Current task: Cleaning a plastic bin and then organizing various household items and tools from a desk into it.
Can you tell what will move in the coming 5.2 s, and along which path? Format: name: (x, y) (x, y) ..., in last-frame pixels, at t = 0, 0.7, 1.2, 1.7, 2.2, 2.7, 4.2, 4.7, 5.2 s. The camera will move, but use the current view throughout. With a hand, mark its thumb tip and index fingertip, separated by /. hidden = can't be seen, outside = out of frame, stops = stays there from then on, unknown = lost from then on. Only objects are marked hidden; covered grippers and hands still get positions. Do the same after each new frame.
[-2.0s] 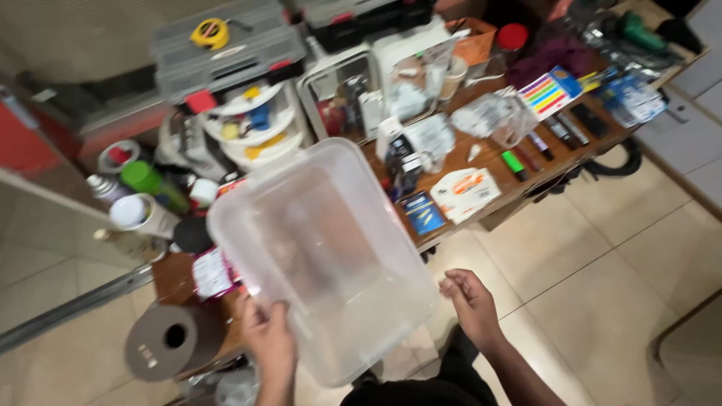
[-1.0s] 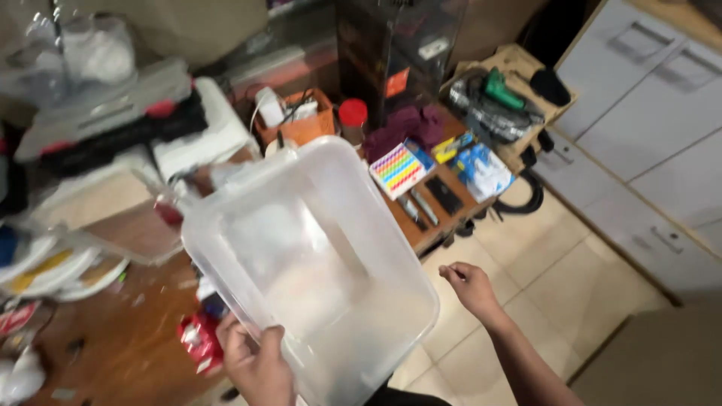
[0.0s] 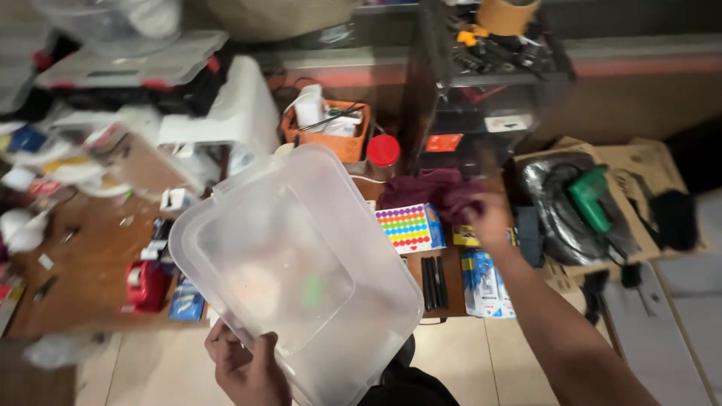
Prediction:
clear plastic bin: (296, 271) (217, 385) outside outside outside outside outside outside outside
maroon cloth: (446, 194) (309, 357) outside outside outside outside outside outside outside
left hand: (269, 334)/(257, 336) outside outside outside outside outside outside outside outside
right hand: (465, 211)/(471, 198) (324, 340)/(301, 326) outside outside outside outside outside outside outside

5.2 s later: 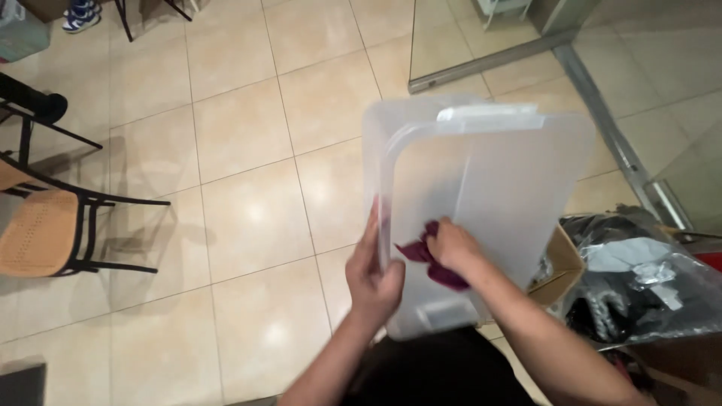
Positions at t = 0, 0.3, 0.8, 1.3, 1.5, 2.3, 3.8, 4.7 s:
clear plastic bin: (468, 209) (461, 104) outside outside outside outside (688, 289) outside
maroon cloth: (434, 257) (424, 169) (415, 106) (419, 48) (429, 1) (626, 54) (652, 206) outside
left hand: (390, 263)/(377, 207) (373, 157)/(359, 104) (366, 37)/outside outside outside outside (709, 242)/(707, 246) (709, 215)/(704, 216)
right hand: (435, 241)/(446, 233) (420, 142)/(415, 133) (417, 89)/(419, 85) (427, 22)/(434, 21) outside (685, 39)/(688, 56) (657, 243)/(641, 236) outside

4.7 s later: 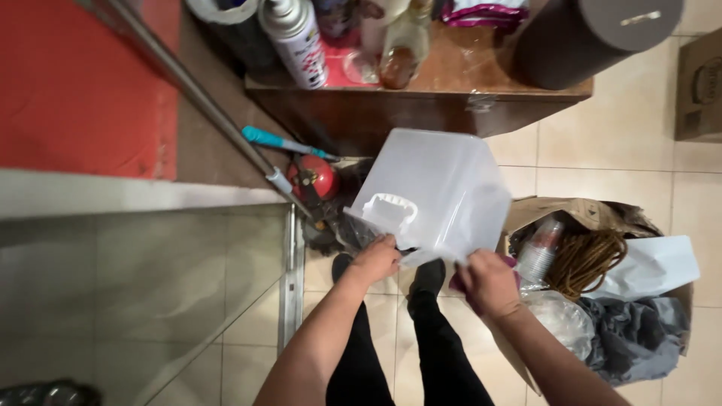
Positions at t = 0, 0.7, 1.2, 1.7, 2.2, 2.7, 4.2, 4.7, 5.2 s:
clear plastic bin: (431, 194) (400, 235) (411, 223) (416, 232) (410, 228) (539, 282) (405, 274) (435, 291) (443, 271)
maroon cloth: (485, 274) (477, 290) (500, 280) (531, 151) (479, 178) (640, 297) (475, 346) (503, 255) (464, 282)
left hand: (395, 263)/(394, 262) (340, 260)/(362, 248) (330, 251)/(346, 248) (333, 241)/(347, 242) (331, 246)/(346, 243) (536, 387)/(517, 362) (427, 339)/(421, 317) (441, 397)/(395, 350) (433, 403)/(419, 363)
right hand: (464, 262)/(472, 261) (437, 294)/(431, 285) (524, 243)/(522, 233) (538, 150)/(543, 131) (524, 163)/(522, 145) (680, 263)/(653, 271) (490, 312)/(477, 304) (480, 296)/(467, 263) (418, 296)/(407, 267)

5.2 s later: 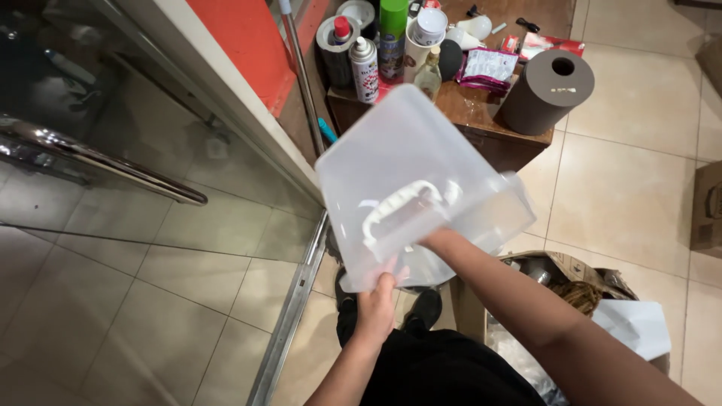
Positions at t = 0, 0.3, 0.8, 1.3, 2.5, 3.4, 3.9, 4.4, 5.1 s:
clear plastic bin: (415, 189) (404, 176) (426, 154) (403, 118) (327, 242) outside outside outside outside
maroon cloth: (429, 210) (416, 222) (393, 195) hidden (462, 285) outside outside outside outside
left hand: (388, 277)/(387, 255) (373, 264)/(363, 234) (390, 244)/(369, 208) (367, 215)/(360, 198) (324, 311)/(308, 303) outside outside outside outside
right hand: (397, 207)/(396, 192) (395, 195)/(393, 176) (383, 185)/(374, 169) (385, 189)/(378, 170) (486, 304)/(473, 281) outside outside outside outside

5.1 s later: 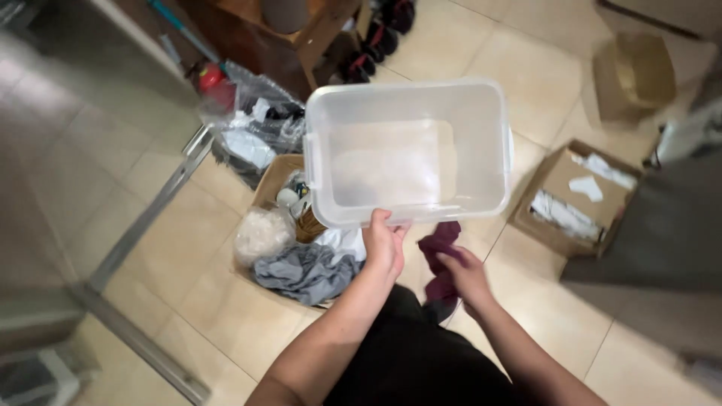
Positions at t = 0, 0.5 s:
clear plastic bin: (407, 152) (371, 128)
maroon cloth: (441, 268) (418, 209)
left hand: (386, 212)/(384, 201) (372, 177)/(372, 171)
right hand: (442, 256)/(441, 249) (426, 189)/(421, 185)

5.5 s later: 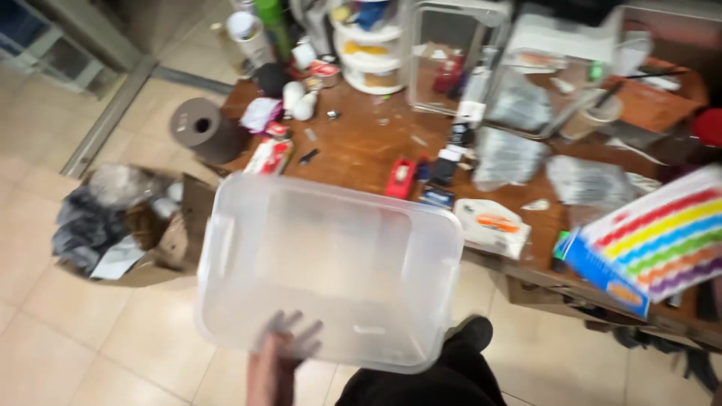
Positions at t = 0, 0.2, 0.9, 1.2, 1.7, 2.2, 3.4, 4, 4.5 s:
clear plastic bin: (329, 271) (278, 238) (340, 185) (354, 171) (340, 150) stops
pack of colored dot sticker sheets: hidden (516, 298) (436, 235) (417, 223) (317, 147) (294, 141) (335, 97) (356, 123) (338, 135)
left hand: (278, 334)/(282, 313) (214, 279)/(215, 263) (303, 130)/(300, 137) (320, 117)/(314, 127) (297, 140)/(318, 146) (272, 135)/(287, 138) (312, 90)/(315, 81) (341, 123)/(327, 100) (332, 130)/(340, 126)

